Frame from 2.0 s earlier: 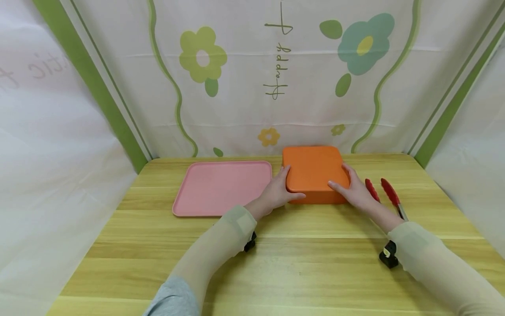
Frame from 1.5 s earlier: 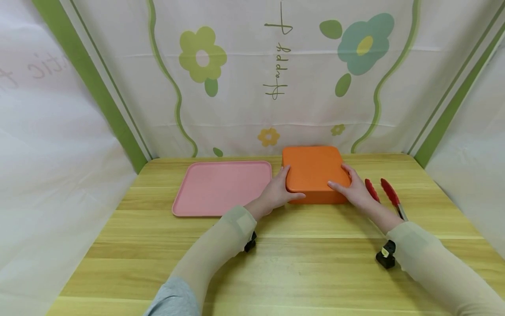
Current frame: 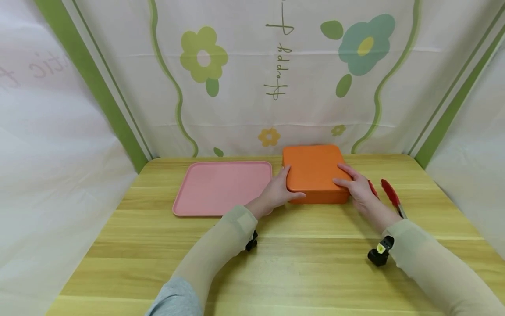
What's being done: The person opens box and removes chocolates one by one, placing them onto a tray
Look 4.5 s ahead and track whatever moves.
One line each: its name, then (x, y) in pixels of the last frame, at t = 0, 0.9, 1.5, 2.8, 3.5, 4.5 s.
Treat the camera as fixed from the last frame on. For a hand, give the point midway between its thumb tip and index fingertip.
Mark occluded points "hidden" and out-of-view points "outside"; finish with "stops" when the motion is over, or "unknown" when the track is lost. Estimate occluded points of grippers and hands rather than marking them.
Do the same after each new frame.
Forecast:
orange box lid: (317, 168) (317, 166) (317, 163) (319, 165) (324, 176) (333, 211)
right hand: (338, 170) (341, 167) (343, 163) (350, 161) (356, 171) (366, 206)

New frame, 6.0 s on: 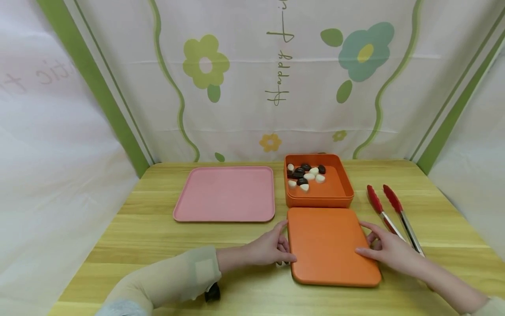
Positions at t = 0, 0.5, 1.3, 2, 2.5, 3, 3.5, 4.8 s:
left hand: (293, 239) (293, 239) (293, 240) (288, 215) (289, 184) (296, 180) (294, 183) (294, 184)
right hand: (359, 238) (358, 237) (357, 240) (364, 227) (373, 213) (384, 207) (390, 213) (400, 222)

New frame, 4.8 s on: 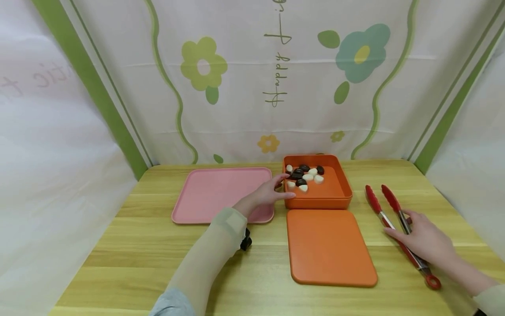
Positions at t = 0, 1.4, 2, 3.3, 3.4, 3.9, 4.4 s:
red-tipped metal tongs: (400, 232) (408, 199) (380, 183) (352, 180) (350, 180) (348, 184) (348, 186)
right hand: (398, 222) (401, 197) (374, 188) (343, 180) (342, 181) (341, 187) (339, 189)

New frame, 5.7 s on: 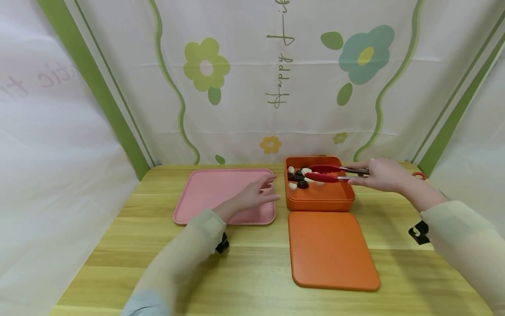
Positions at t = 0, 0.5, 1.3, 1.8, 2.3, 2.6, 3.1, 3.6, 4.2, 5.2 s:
red-tipped metal tongs: (357, 175) (342, 167) (306, 168) (275, 172) (256, 178) (247, 180) (244, 180) (239, 179) (240, 178) (267, 172)
white heart-shaped chocolate: (306, 171) (293, 162) (263, 167) (235, 172) (219, 179) (211, 181) (209, 180) stops
left hand: (279, 186) (235, 193) (186, 206) (183, 211) stops
right hand: (348, 176) (335, 168) (300, 169) (268, 174) (249, 180) (240, 182) (235, 181) (230, 181) (232, 179) (261, 173)

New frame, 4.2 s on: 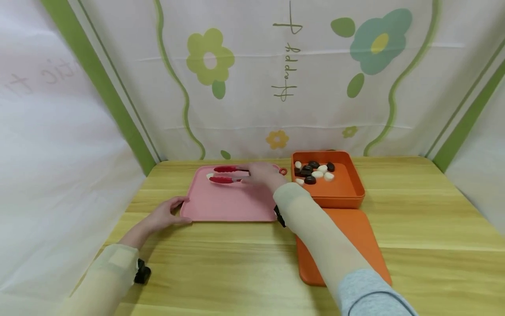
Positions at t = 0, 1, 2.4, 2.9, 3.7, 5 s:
red-tipped metal tongs: (245, 174) (273, 169) (353, 175) (346, 180) (345, 184) (355, 176)
right hand: (237, 175) (267, 169) (347, 177) (339, 183) (337, 187) (347, 179)

